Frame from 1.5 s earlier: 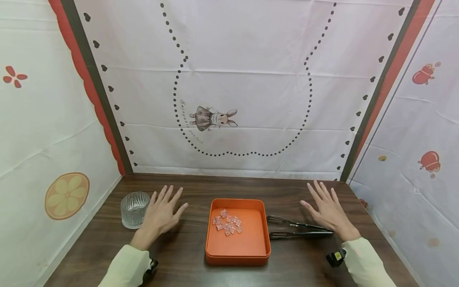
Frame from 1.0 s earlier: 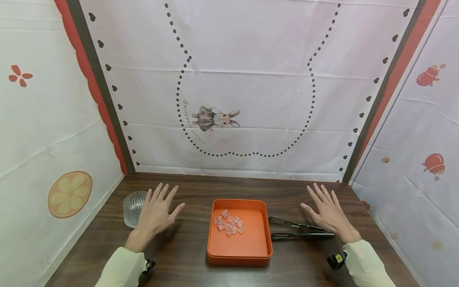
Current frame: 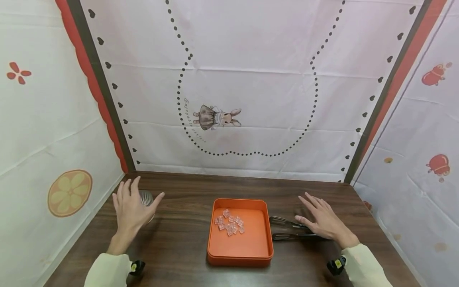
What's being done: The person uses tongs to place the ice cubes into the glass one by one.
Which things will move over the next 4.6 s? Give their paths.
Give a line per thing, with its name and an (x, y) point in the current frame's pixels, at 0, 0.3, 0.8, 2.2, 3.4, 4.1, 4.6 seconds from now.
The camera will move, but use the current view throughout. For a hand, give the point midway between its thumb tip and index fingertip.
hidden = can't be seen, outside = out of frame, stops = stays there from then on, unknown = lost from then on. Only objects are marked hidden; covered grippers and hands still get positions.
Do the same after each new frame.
left hand: (144, 185) (139, 187) (134, 192) (131, 199) stops
right hand: (289, 206) (285, 209) (287, 216) (287, 226) stops

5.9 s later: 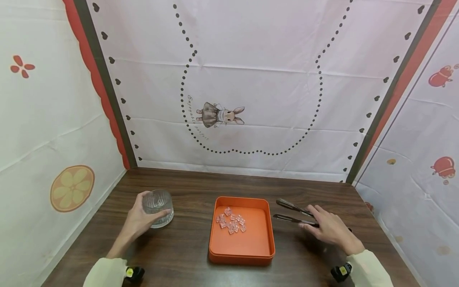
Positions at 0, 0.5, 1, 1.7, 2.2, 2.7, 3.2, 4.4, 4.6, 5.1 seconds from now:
ribbed clear glass: (158, 208) (166, 208) (172, 211) (183, 213) (187, 216) (191, 218) (193, 219) (194, 222) stops
metal tongs with black grips: (303, 217) (296, 210) (286, 210) (278, 207) (272, 207) (268, 207) (264, 207) (252, 208) stops
left hand: (151, 199) (160, 200) (166, 202) (177, 205) (182, 208) (185, 211) (188, 213) (189, 218) stops
right hand: (292, 216) (285, 212) (277, 213) (268, 210) (261, 209) (257, 209) (253, 209) (242, 210) stops

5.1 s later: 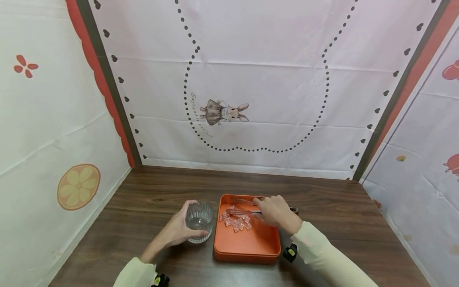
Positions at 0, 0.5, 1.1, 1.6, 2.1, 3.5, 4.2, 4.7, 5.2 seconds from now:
metal tongs with black grips: (254, 207) (251, 208) (252, 208) (252, 208) (253, 208) (247, 200) (233, 200) (230, 205) (231, 206)
clear ice cube: (232, 209) (232, 209) (233, 208) (233, 208) (233, 206) (224, 197) (209, 198) (205, 204) (203, 227)
right hand: (244, 209) (243, 212) (243, 212) (243, 212) (245, 211) (240, 203) (229, 204) (226, 210) (226, 210)

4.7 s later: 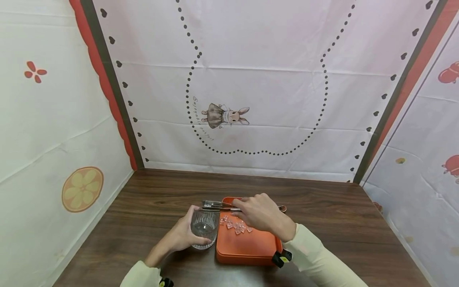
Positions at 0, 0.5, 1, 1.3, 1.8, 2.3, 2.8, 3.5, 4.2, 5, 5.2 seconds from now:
metal tongs with black grips: (232, 206) (232, 207) (245, 203) (250, 203) (252, 208) (251, 215) (250, 219) (251, 219) (252, 218) (255, 213) (256, 212)
clear ice cube: (207, 205) (205, 229) (205, 230) (205, 229) (205, 230) hidden hidden hidden hidden hidden hidden
right hand: (227, 211) (228, 211) (239, 208) (244, 208) (245, 212) (243, 217) (243, 222) (244, 223) (245, 222) (249, 217) (250, 216)

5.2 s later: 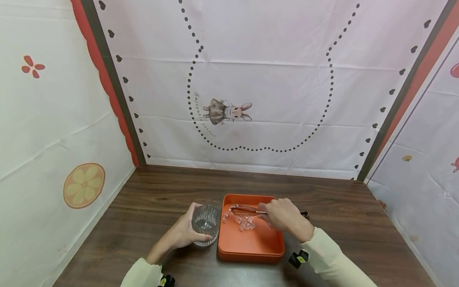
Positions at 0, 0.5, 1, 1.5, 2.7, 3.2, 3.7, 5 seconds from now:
metal tongs with black grips: (258, 210) (259, 208) (260, 206) (256, 204) (245, 205) (242, 206) stops
clear ice cube: (233, 208) (233, 204) (233, 201) (228, 199) (215, 201) (212, 203) (210, 205) hidden
right hand: (252, 214) (254, 212) (254, 208) (251, 208) (242, 210) (240, 211) stops

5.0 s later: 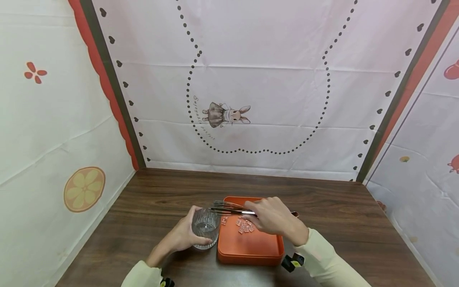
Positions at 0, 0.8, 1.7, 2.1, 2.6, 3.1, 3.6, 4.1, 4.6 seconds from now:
metal tongs with black grips: (241, 210) (252, 208) (257, 208) (259, 208) (260, 210) stops
right hand: (238, 215) (244, 212) (249, 209) (251, 210) (252, 212) (250, 216) stops

